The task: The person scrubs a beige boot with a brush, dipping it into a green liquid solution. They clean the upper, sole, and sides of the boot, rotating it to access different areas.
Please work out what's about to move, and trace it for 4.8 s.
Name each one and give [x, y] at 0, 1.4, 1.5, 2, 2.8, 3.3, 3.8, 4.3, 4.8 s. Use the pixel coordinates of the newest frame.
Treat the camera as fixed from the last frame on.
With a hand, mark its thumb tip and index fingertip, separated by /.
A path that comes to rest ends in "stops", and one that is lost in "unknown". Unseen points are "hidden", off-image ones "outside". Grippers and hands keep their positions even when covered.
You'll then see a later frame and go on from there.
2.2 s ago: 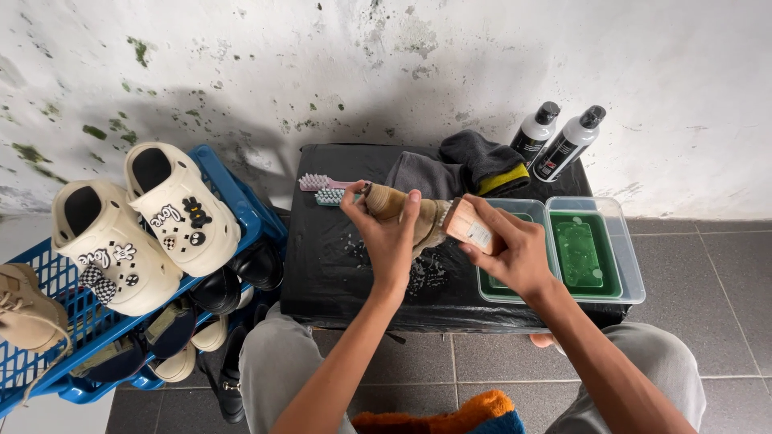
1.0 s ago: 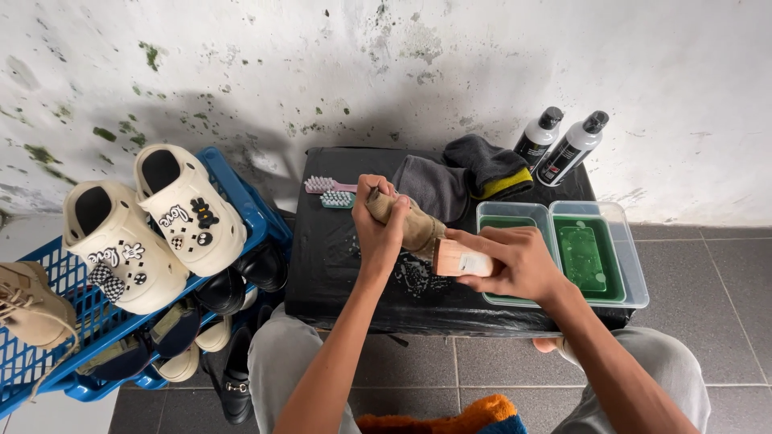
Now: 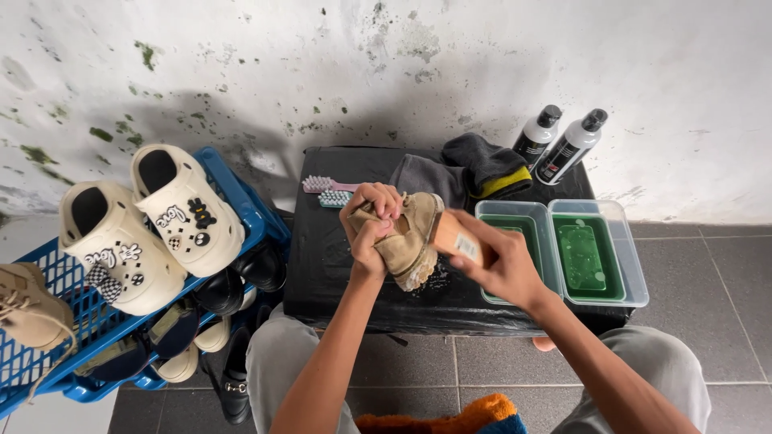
beige lace-up boot: [407, 241] [408, 227] [410, 229] [415, 225] [424, 234] [423, 233] [427, 233] [420, 233] [419, 217]
wooden scrub brush: [458, 241] [450, 254] [463, 231] [460, 252] [482, 226] [481, 233] [483, 215] [481, 236] [477, 227]
left hand: [392, 222]/[381, 220] [389, 175]/[398, 192] [395, 174]/[402, 193] [400, 179]/[406, 200] [423, 194]/[405, 199] [410, 188]/[397, 195] [413, 187]/[402, 195] [407, 183]/[398, 190] [400, 174]/[389, 186]
right hand: [450, 264]/[449, 216] [442, 259]/[436, 231] [458, 244]/[457, 210] [452, 262]/[448, 231] [473, 247]/[469, 208] [476, 251]/[465, 215] [480, 236]/[479, 200] [473, 254]/[462, 214] [466, 246]/[468, 198]

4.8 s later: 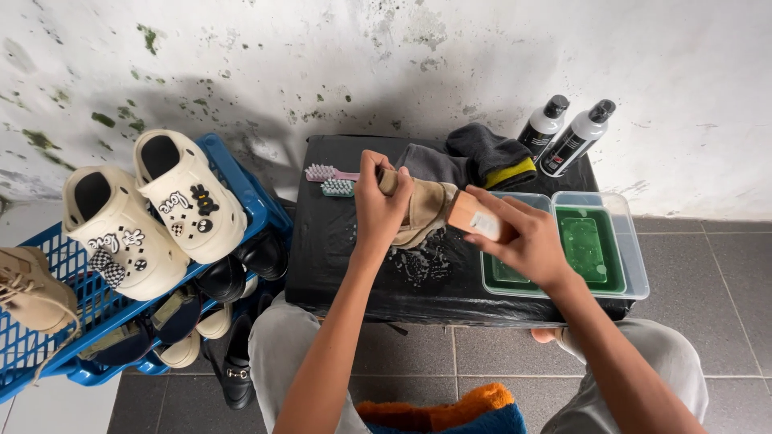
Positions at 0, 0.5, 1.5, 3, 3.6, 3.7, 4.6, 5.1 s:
beige lace-up boot: [420, 207] [417, 206] [424, 225] [404, 222] [404, 227] [406, 224] [415, 225] [417, 232]
wooden scrub brush: [478, 218] [472, 216] [482, 216] [496, 201] [470, 225] [473, 216] [472, 233] [467, 226]
left hand: [401, 165]/[390, 176] [406, 163]/[388, 174] [418, 179]/[405, 188] [347, 195]/[360, 177] [362, 199]/[359, 201] [362, 198]/[359, 199] [366, 191]/[367, 200] [373, 197]/[371, 207]
right hand: [466, 237]/[468, 189] [464, 232]/[468, 193] [471, 237]/[467, 189] [487, 213]/[499, 173] [457, 242]/[466, 198] [463, 231]/[475, 193] [460, 251]/[463, 207] [457, 244]/[458, 201]

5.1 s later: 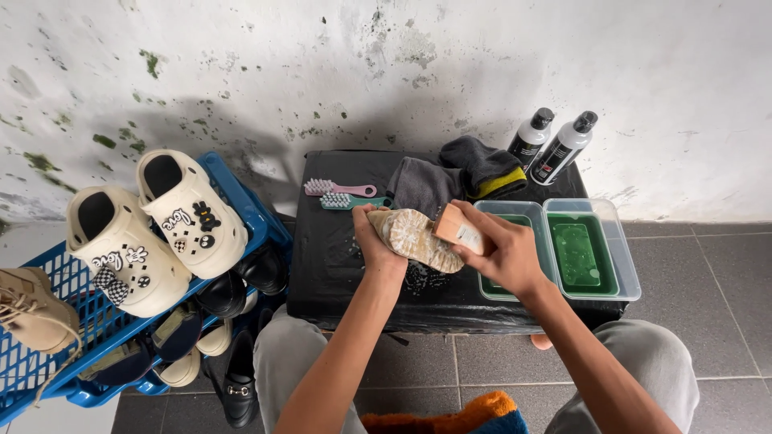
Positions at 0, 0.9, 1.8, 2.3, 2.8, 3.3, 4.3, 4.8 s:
beige lace-up boot: [415, 237] [418, 235] [405, 236] [406, 236] [406, 244] [417, 248] [394, 240] [399, 219]
wooden scrub brush: [462, 230] [459, 225] [448, 258] [468, 230] [461, 240] [461, 242] [478, 218] [474, 214]
left hand: [370, 204]/[369, 213] [372, 202]/[374, 210] [363, 200]/[361, 214] [364, 201]/[362, 214] [373, 208]/[365, 223] [400, 222]/[390, 239] [338, 205]/[341, 214] [332, 191]/[352, 189]
right hand: [453, 248]/[452, 206] [450, 243]/[454, 203] [441, 274]/[433, 234] [458, 246]/[458, 203] [451, 258]/[449, 213] [457, 257]/[449, 219] [483, 219]/[474, 190] [475, 220]/[473, 192]

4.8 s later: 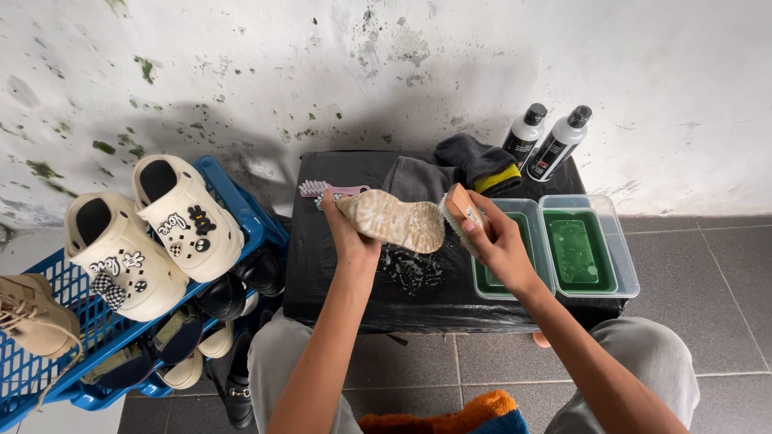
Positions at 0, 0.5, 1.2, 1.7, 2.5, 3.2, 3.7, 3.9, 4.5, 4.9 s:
beige lace-up boot: [393, 221] [397, 217] [416, 212] [419, 217] [422, 228] [422, 229] [426, 229] [426, 228] [428, 224] [430, 222]
wooden scrub brush: [466, 215] [480, 221] [454, 242] [481, 211] [485, 232] [485, 221] [490, 220] [519, 193] [588, 218] [572, 225]
left hand: [327, 194]/[347, 192] [371, 177]/[365, 182] [417, 183]/[399, 183] [417, 189]/[401, 189] [415, 195]/[411, 201] [414, 197]/[412, 202] [420, 204]/[414, 202] [419, 202]/[409, 199] [421, 209]/[406, 202] [421, 209]/[408, 200]
right hand: [467, 220]/[465, 193] [462, 240]/[482, 188] [453, 251]/[442, 227] [468, 232]/[474, 184] [476, 251]/[479, 207] [474, 244]/[482, 197] [478, 239]/[482, 194] [505, 210]/[519, 168] [580, 216]/[598, 206] [557, 229]/[579, 220]

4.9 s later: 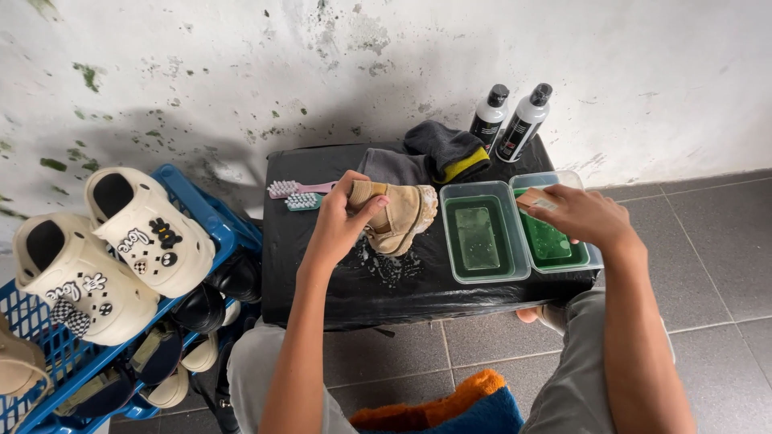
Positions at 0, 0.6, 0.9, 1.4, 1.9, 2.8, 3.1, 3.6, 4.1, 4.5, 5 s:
beige lace-up boot: [397, 215] [398, 213] [399, 213] [388, 204] [378, 204] [374, 214] [379, 211] [384, 197] [375, 203] [391, 215] [387, 215]
wooden scrub brush: [540, 204] [546, 195] [549, 184] [429, 238] [436, 219] [427, 222] [436, 215] [441, 205] [440, 199] [434, 227] [415, 236]
left hand: [387, 202]/[373, 194] [387, 198]/[372, 193] [390, 199]/[375, 191] [371, 182]/[367, 170] [344, 174]/[350, 169] [317, 191]/[342, 182] [321, 191]/[344, 182] [367, 181]/[338, 166] [383, 197]/[320, 171] [398, 209]/[349, 178] [396, 207]/[356, 182]
right hand: [526, 209]/[548, 198] [534, 200]/[555, 193] [538, 190]/[563, 174] [428, 246]/[424, 219] [429, 231]/[429, 196] [422, 238]/[426, 204] [418, 235]/[424, 198] [420, 227]/[438, 186] [425, 217]/[446, 179] [424, 249]/[435, 197] [412, 254]/[412, 218]

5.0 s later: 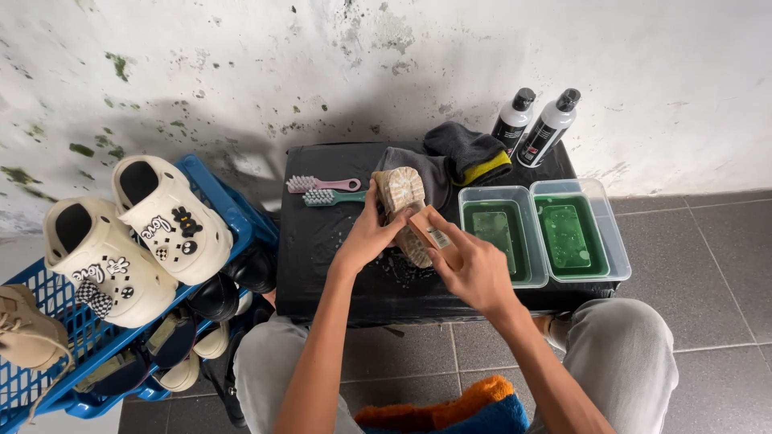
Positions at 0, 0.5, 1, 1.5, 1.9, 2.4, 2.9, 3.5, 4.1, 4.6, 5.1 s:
wooden scrub brush: [433, 235] [441, 231] [446, 229] [431, 236] [440, 221] [433, 219] [433, 217] [429, 222] [429, 232] [428, 229] [429, 235]
left hand: [416, 205]/[375, 179] [409, 202]/[375, 180] [401, 189]/[370, 162] [404, 192]/[391, 164] [404, 191]/[389, 165] stops
right hand: [429, 254]/[430, 218] [439, 248]/[438, 213] [442, 246]/[443, 212] [429, 253]/[427, 219] [434, 238]/[435, 203] [431, 235]/[430, 204] [432, 236]/[433, 201] [426, 240]/[426, 203] [429, 251]/[423, 219] [427, 249]/[423, 218] [425, 248]/[417, 219]

